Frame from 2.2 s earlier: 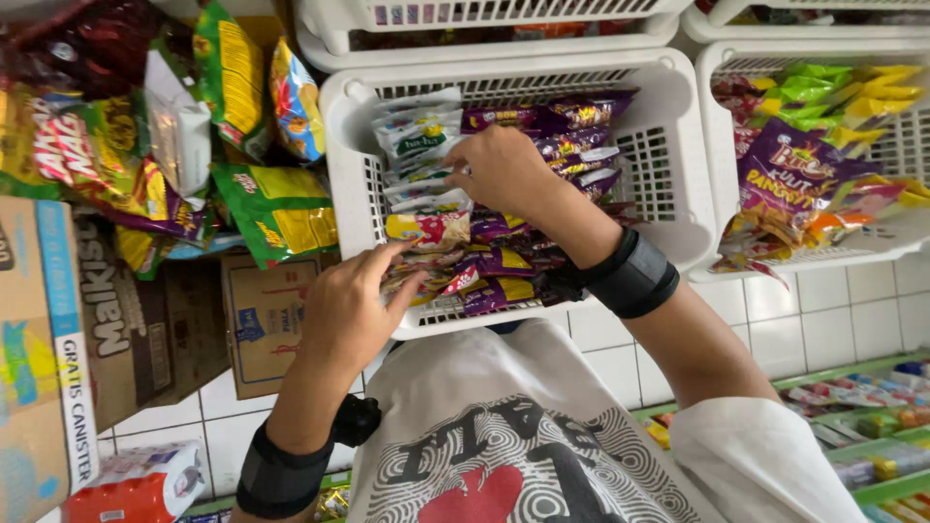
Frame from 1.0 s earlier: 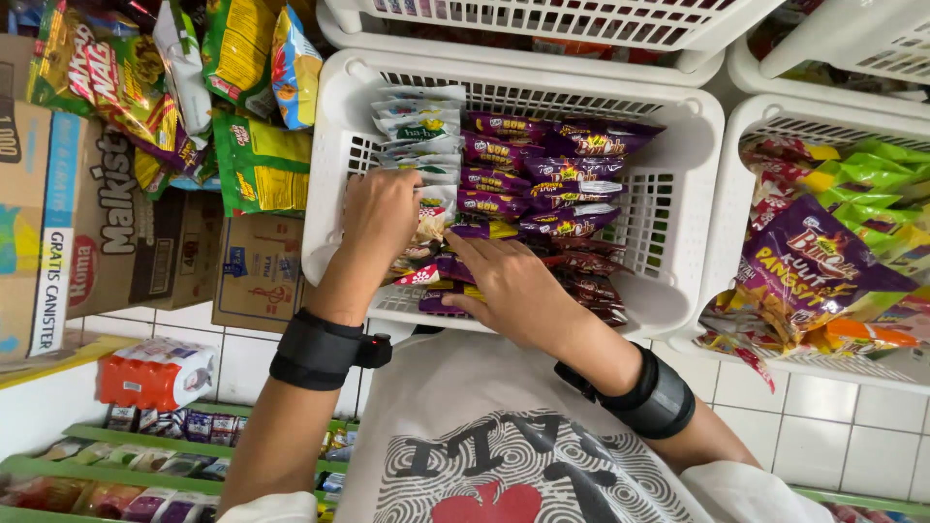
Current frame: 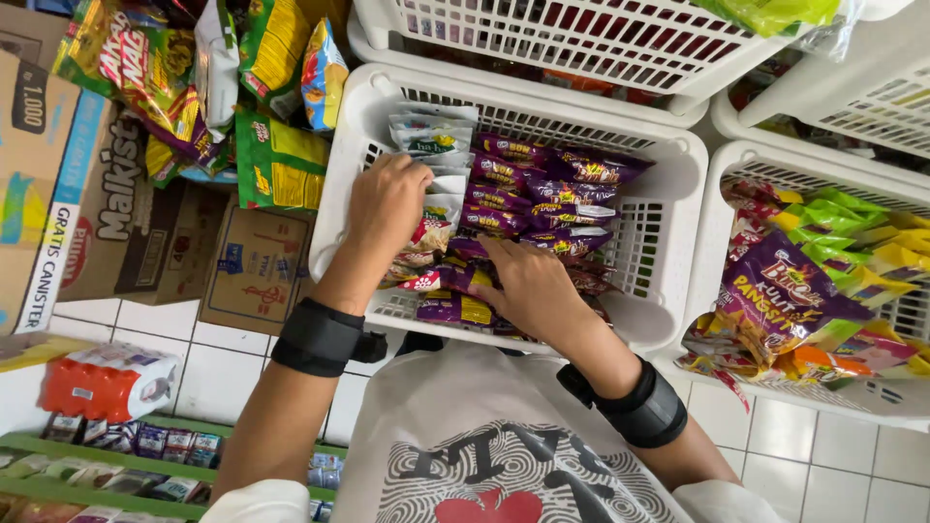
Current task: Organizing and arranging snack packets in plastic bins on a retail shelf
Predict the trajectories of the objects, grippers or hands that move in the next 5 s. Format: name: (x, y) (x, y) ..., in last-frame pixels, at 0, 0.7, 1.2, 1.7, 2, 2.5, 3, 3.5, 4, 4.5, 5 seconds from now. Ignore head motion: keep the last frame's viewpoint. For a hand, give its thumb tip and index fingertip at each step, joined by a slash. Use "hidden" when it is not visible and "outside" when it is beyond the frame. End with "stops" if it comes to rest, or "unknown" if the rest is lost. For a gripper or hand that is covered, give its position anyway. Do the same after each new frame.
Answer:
red, white and yellow snack packet: (432, 232) (410, 230) stops
red, white and yellow snack packet: (421, 280) (421, 280) (405, 294) (393, 306) (397, 305) (381, 299) (393, 297) (399, 285) (398, 283) (392, 303) (392, 303)
purple and yellow snack packet: (455, 309) (455, 309) (439, 293) (460, 308) (462, 308) hidden hidden hidden (472, 320) stops
left hand: (423, 180)/(426, 178) (391, 259)/(395, 257) (385, 285)/(390, 262) (364, 291)/(375, 274) (372, 296)/(380, 281) (363, 315)/(354, 296) (357, 306)/(371, 289) (378, 291)/(384, 286) (417, 322)/(418, 294) (484, 281)/(491, 255) (481, 263)/(486, 261)
right hand: (471, 289)/(486, 234) (435, 327)/(437, 267) (421, 315)/(428, 306) (413, 330)/(397, 314) (411, 331)/(395, 317) (395, 313)/(405, 305) (413, 285)/(412, 276) (413, 286)/(410, 268) (513, 317)/(517, 294) (513, 321)/(529, 281) (510, 330)/(520, 298)

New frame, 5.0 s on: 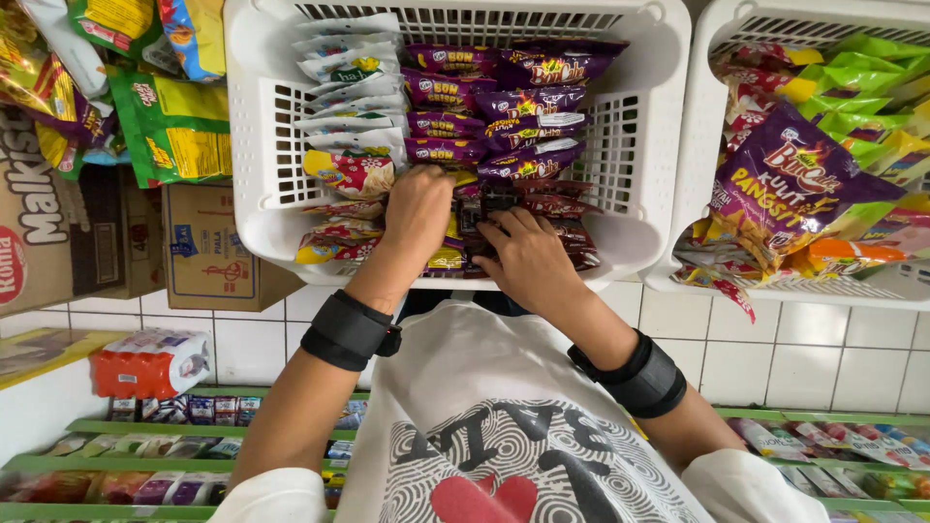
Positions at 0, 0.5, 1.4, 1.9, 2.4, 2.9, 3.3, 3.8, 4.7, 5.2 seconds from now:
purple and yellow snack packet: hidden hidden (453, 224) (456, 216) (457, 222) (465, 214) (471, 212) (462, 215) (431, 217) (431, 217)
left hand: (440, 195)/(445, 192) (437, 188)/(444, 176) (431, 237)/(437, 219) (435, 234)/(438, 224) (433, 229)/(435, 225) (442, 224)/(444, 217) (451, 222)/(452, 220) (437, 231)/(444, 213) (420, 266)/(433, 247) (429, 262)/(439, 247)
right hand: (477, 262)/(484, 225) (483, 263)/(483, 220) (493, 242)/(472, 212) (513, 236)/(494, 219) (506, 248)/(488, 219) (509, 246)/(494, 227) (472, 266)/(498, 228) (479, 262)/(495, 227) (516, 248)/(497, 243) (474, 279)/(487, 239)

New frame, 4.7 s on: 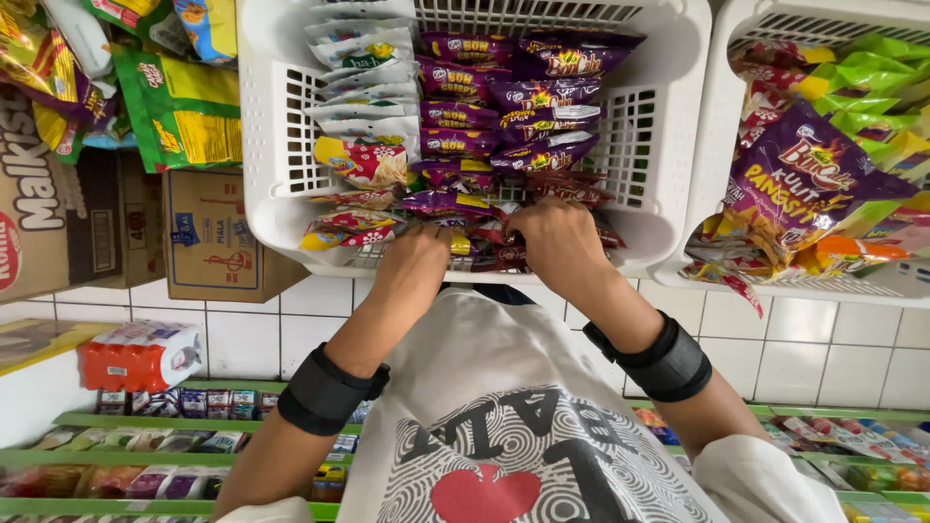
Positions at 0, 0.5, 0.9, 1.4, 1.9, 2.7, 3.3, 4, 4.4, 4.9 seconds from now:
purple and yellow snack packet: (458, 243) (465, 239) (467, 239) (468, 236) (472, 234) (468, 238) hidden hidden hidden (493, 243)
dark red snack packet: (567, 185) (567, 185) (567, 185) (567, 185) (567, 185) (591, 191) (569, 239) (608, 216) (642, 192) (654, 108)
left hand: (434, 254)/(448, 235) (442, 250)/(453, 235) (441, 244)/(450, 219) (439, 244)/(447, 223) (443, 243)/(452, 225) (460, 266)/(463, 209) (537, 241)/(535, 177) (571, 200)/(564, 183) (593, 161)/(606, 154) (638, 77)/(648, 74)
right hand: (532, 237)/(513, 232) (491, 268)/(506, 228) (513, 272)/(512, 217) (538, 250)/(519, 229) (568, 218)/(584, 184) (562, 235)/(599, 198) (582, 232)/(607, 219) (583, 241)/(613, 218) (604, 221)/(640, 207) (673, 247)/(704, 223)

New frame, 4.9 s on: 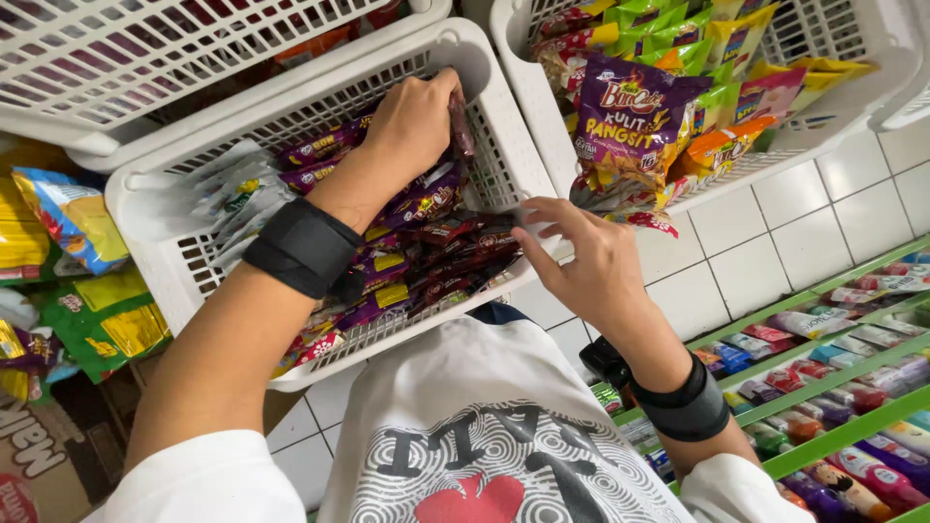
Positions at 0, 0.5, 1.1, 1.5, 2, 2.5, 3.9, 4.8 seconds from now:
dark red snack packet: (453, 228) (453, 228) (453, 228) (474, 217) (470, 211) (486, 223) (490, 206) (480, 198)
left hand: (445, 107)/(452, 101) (446, 134)/(447, 119) (458, 142)/(455, 144) (448, 187)/(455, 171) (437, 225)/(437, 214) (462, 214)/(456, 216) (478, 204)/(475, 203) (472, 214)/(464, 215)
right hand: (520, 234)/(530, 203) (519, 241)/(527, 209) (510, 247)/(520, 217) (508, 230)/(504, 214) (502, 229)/(497, 208) (512, 234)/(512, 216) (524, 255)/(523, 231) (524, 260)/(521, 228)

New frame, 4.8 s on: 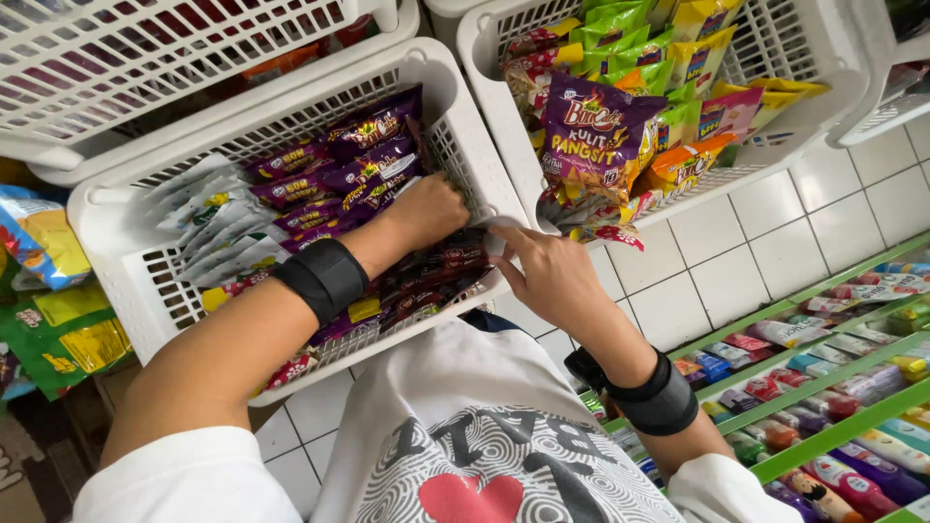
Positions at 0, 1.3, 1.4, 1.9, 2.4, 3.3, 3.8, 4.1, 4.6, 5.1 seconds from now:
dark red snack packet: hidden hidden hidden (432, 232) (434, 220) (395, 250) (404, 265) (409, 267) (410, 254) (403, 246)
left hand: (451, 216)/(444, 217) (456, 203)/(456, 202) (456, 203)/(455, 201) (411, 271)/(414, 264) (417, 250)/(419, 252) (397, 283)/(402, 264) (425, 306)/(417, 282) (437, 312)/(421, 280) (429, 275)/(432, 251) (403, 265)/(409, 241)
right hand: (498, 261)/(495, 229) (484, 270)/(487, 243) (479, 271)/(483, 246) (476, 290)/(467, 261) (471, 297)/(459, 262) (487, 280)/(473, 261) (479, 288)/(464, 267) (475, 294)/(469, 271) (444, 288)/(453, 260) (456, 256)/(441, 231)

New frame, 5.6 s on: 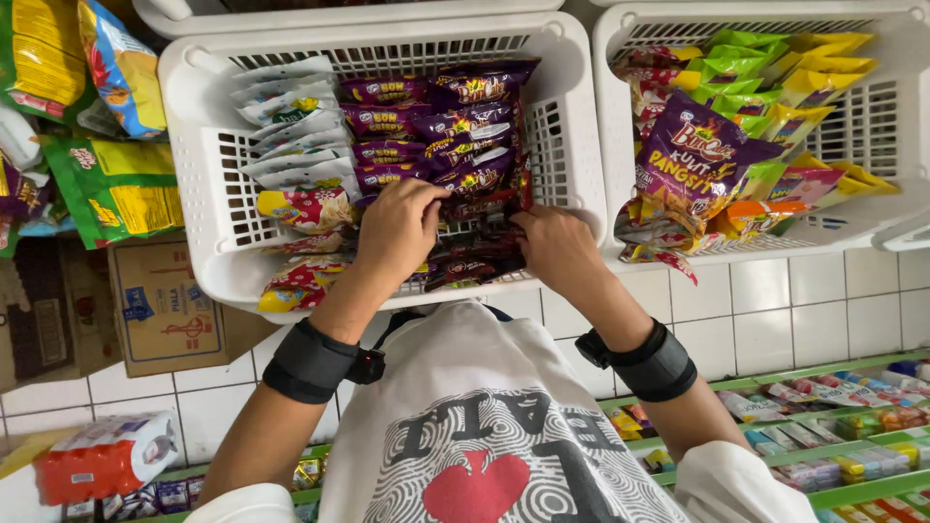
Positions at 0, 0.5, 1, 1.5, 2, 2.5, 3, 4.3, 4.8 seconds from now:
dark red snack packet: (491, 235) (486, 235) (490, 223) (494, 239) (492, 239) (483, 226) (482, 233) (545, 227) (575, 229)
left hand: (438, 210)/(445, 198) (448, 224)/(442, 206) (464, 227)/(459, 224) (468, 229)/(459, 216) (437, 259)/(429, 255) (441, 262)/(431, 255) (442, 257)/(430, 260) (502, 213)/(514, 208) (540, 202)/(565, 200)
right hand: (518, 246)/(515, 221) (527, 228)/(505, 215) (513, 226)/(513, 217) (515, 244)/(517, 236) (530, 242)/(512, 229) (515, 236)/(501, 226) (504, 237)/(492, 232) (521, 293)/(539, 247) (489, 309)/(497, 254)

